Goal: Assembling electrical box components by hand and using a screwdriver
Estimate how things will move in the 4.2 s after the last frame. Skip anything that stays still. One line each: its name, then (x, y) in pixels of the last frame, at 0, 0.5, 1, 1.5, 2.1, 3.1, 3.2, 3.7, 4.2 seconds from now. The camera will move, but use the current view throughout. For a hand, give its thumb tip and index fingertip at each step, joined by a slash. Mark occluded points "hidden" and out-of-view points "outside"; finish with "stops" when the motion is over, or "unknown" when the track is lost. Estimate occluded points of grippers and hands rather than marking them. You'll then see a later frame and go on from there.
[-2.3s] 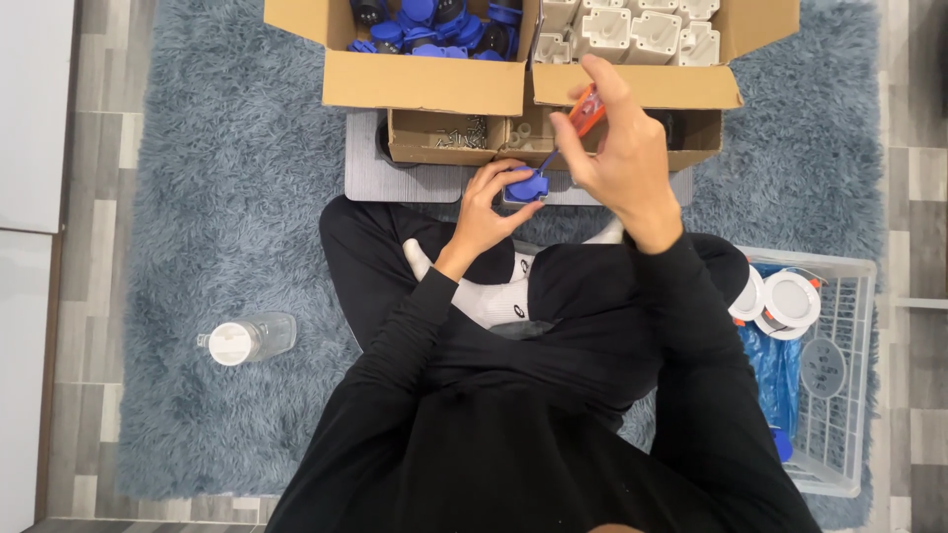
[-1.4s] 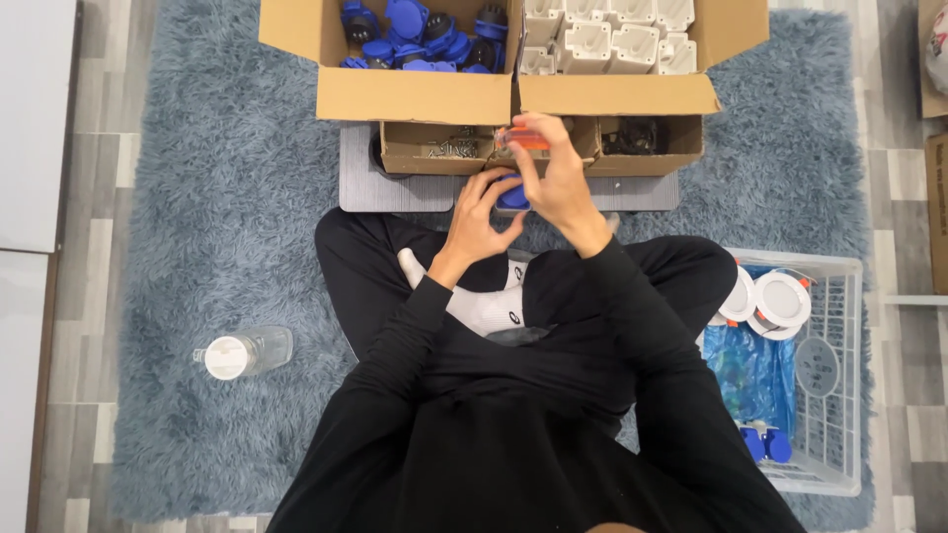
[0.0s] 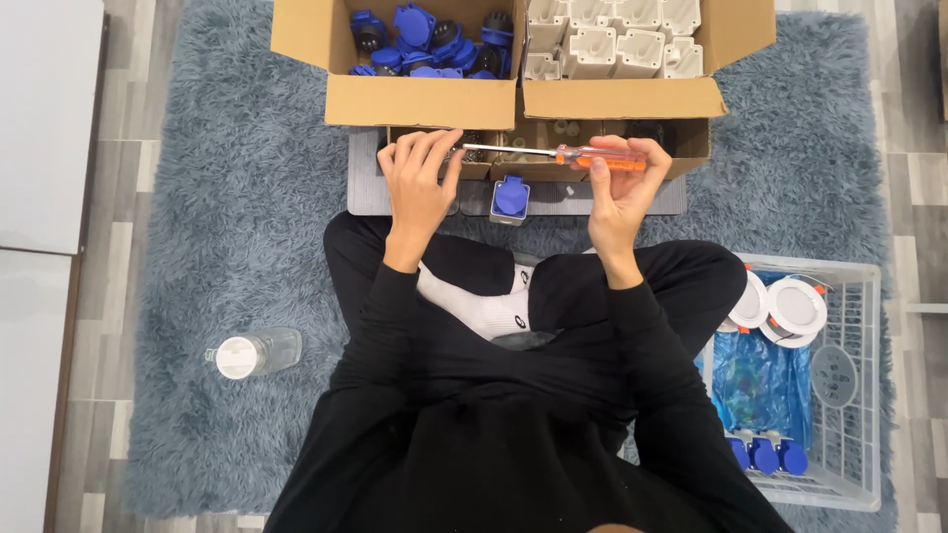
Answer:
orange-handled screwdriver: (566, 154) (574, 157) (584, 167) (592, 180) (602, 186) (581, 131) (573, 130) (573, 121) (559, 127)
left hand: (465, 146)/(463, 130) (461, 140)/(461, 132) (461, 158)/(467, 146) (462, 173)/(472, 166) (485, 200)/(494, 194) (530, 216)/(511, 187) stops
right hand: (598, 155)/(629, 139) (606, 159)/(638, 144) (623, 169)/(654, 154) (631, 181)/(666, 165) (628, 188)/(672, 153) (591, 130)/(614, 73) (587, 132)/(601, 70) (538, 123)/(572, 62) (560, 136)/(554, 66)

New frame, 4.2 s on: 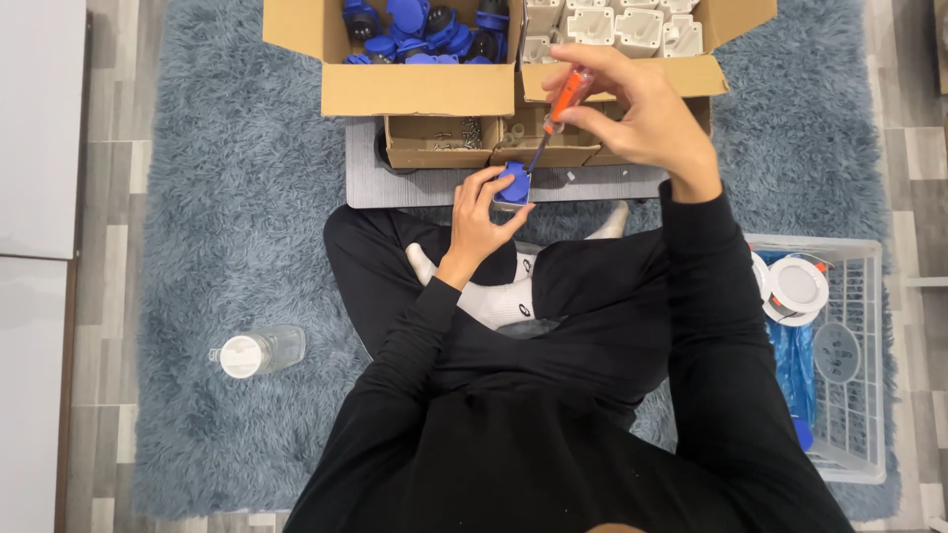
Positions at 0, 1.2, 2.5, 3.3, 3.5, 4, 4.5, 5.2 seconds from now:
right hand: (561, 122)/(554, 49) (536, 105)/(557, 53) (538, 124)/(537, 59) (529, 123)/(529, 70) (520, 104)/(540, 59) (541, 133)/(530, 69) (549, 136)/(527, 67) (531, 124)/(528, 63)

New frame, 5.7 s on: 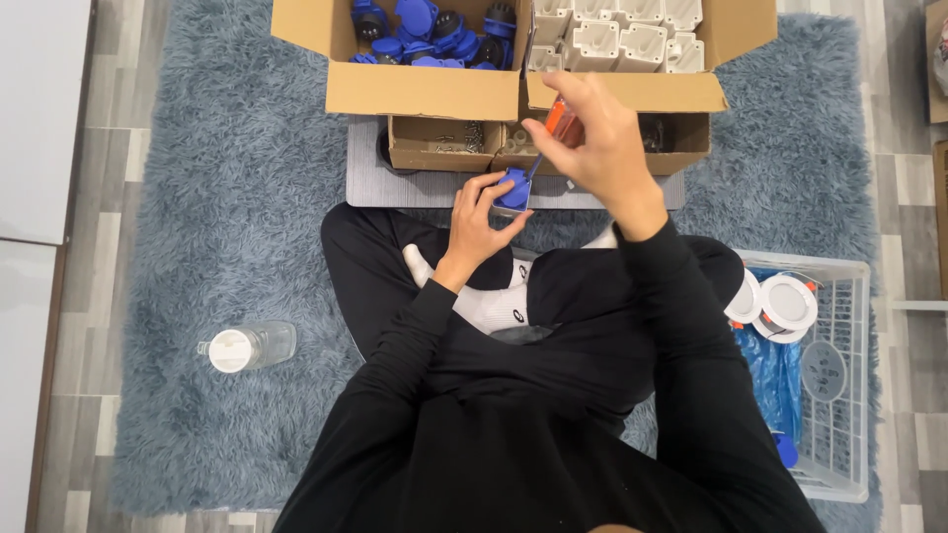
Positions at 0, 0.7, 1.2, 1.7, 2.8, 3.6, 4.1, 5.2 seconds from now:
orange-handled screwdriver: (552, 126) (562, 121) (517, 134) (537, 140) (573, 180) (583, 212) (587, 221) (490, 220)
left hand: (527, 212)/(509, 181) (526, 211)/(509, 184) (525, 211)/(514, 181) (527, 215)/(519, 184) (464, 151)/(467, 138) (462, 196)/(463, 188) (468, 213)/(471, 204) (502, 232)/(497, 194)
right hand: (533, 118)/(547, 72) (579, 111)/(609, 61) (518, 144)/(534, 116) (543, 152)/(568, 127) (618, 189)/(643, 174) (628, 215)/(655, 194) (626, 226)/(658, 205) (523, 224)/(533, 182)

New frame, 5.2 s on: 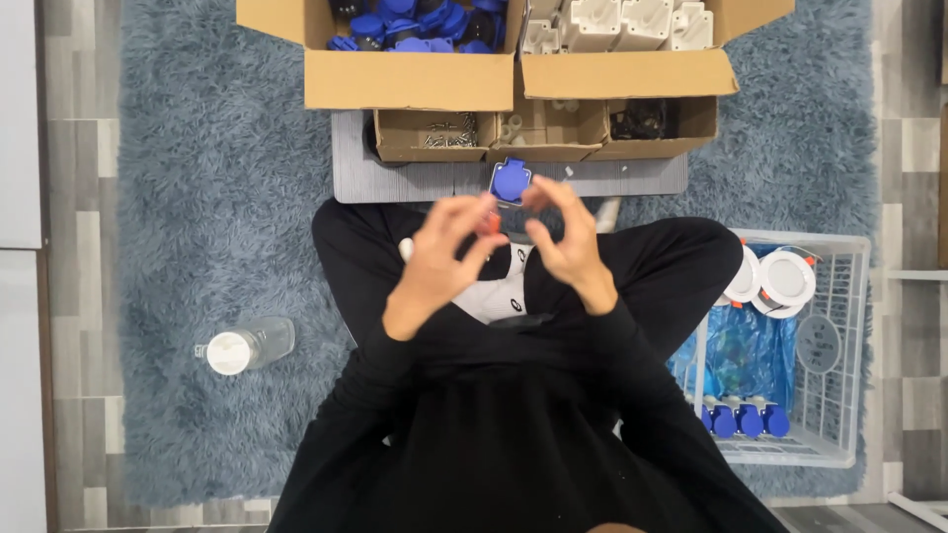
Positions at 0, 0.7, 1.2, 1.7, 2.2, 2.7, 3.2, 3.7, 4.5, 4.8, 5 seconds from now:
orange-handled screwdriver: (489, 222) (451, 173) (491, 165) (497, 159) (502, 158) (497, 153) (508, 164) (517, 171) (521, 177) stops
left hand: (502, 233)/(495, 196) (470, 173)/(428, 139) (519, 177)/(504, 142) (524, 174)/(519, 128) (522, 166)/(523, 127) (509, 159)/(514, 121) (508, 163)/(522, 128) (509, 169)/(537, 135) (515, 178)/(538, 141) (524, 181)/(538, 143) (522, 183)/(543, 145)
right hand: (523, 221)/(533, 175) (499, 209)/(516, 184) (501, 204)/(520, 180) stops

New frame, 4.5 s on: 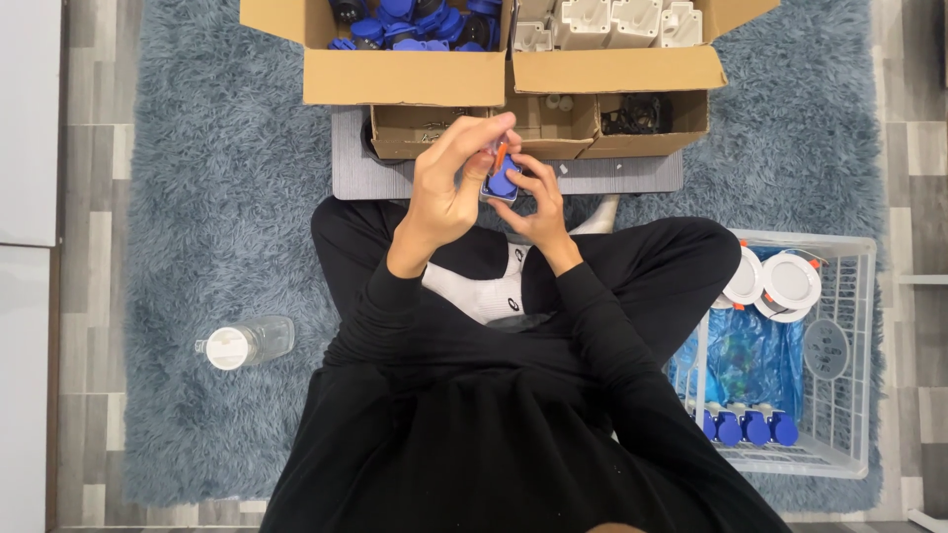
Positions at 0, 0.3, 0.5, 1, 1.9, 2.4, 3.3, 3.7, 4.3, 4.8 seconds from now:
orange-handled screwdriver: (501, 154) (495, 153) (500, 155) (494, 158) (492, 160) (463, 148) (395, 109) (377, 120) (386, 202) (396, 206)
left hand: (495, 155)/(516, 119) (505, 160)/(516, 121) (501, 160)/(520, 122) (512, 166)/(517, 121) (513, 179)/(509, 130) (483, 159)/(462, 113) (413, 111)/(366, 90) (394, 119)/(354, 102) (387, 194)/(276, 181) (399, 201)/(295, 177)
right hand: (488, 196)/(506, 170) (488, 196)/(507, 172) (489, 196)/(506, 171) (490, 195)/(506, 173) (490, 195)/(506, 171) (488, 195)/(506, 170) (487, 198)/(503, 171) (487, 200)/(508, 162) (513, 203)/(501, 184) (511, 222)/(508, 208)

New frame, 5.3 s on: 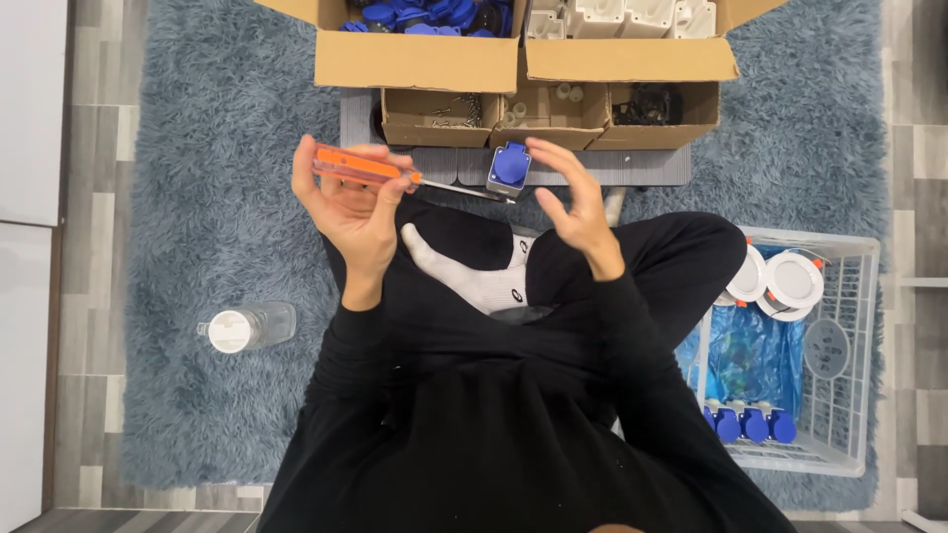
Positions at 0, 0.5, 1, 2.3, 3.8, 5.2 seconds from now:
orange-handled screwdriver: (400, 176) (412, 159) (451, 144) (510, 135) (513, 143) (516, 151)
left hand: (407, 173)/(303, 136) (432, 168)/(361, 120) (474, 159)/(419, 110) (522, 142)/(526, 101) (523, 153)/(530, 112) (514, 152)/(530, 118)
right hand: (532, 188)/(528, 150) (510, 190)/(512, 150) (506, 197)/(513, 162) stops

